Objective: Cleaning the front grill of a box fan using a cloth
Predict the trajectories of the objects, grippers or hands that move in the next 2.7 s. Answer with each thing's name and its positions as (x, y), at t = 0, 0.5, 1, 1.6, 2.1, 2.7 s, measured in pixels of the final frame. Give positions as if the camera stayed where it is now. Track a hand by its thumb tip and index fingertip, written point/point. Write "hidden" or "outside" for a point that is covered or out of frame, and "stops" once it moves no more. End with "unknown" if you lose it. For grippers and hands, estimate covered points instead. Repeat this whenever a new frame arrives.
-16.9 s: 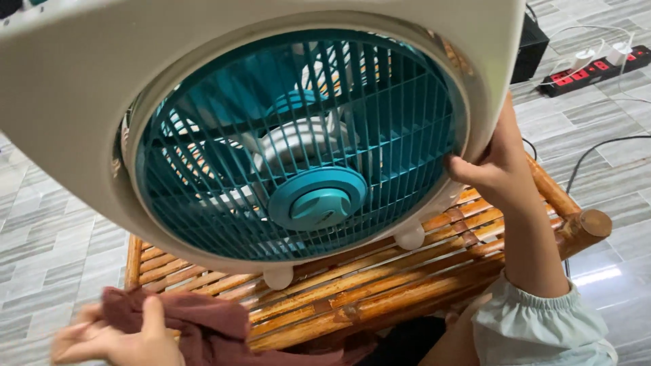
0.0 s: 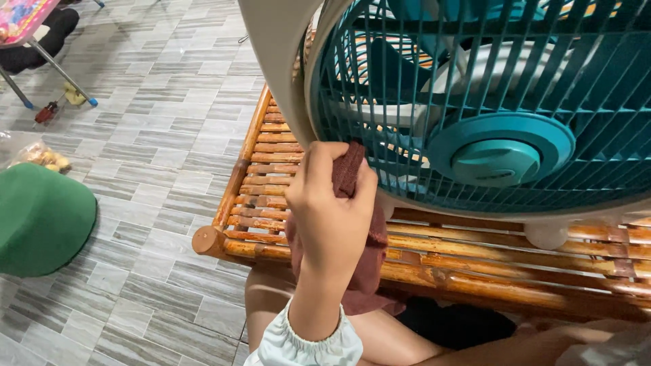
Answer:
maroon cloth: (354, 232) (358, 236) (346, 241) (349, 232) (378, 227) (374, 233)
left hand: (364, 168)/(350, 153) (377, 178)/(353, 164) (375, 171)/(367, 167) (414, 195)/(363, 158) (380, 180)/(345, 159) (361, 173)/(346, 157)

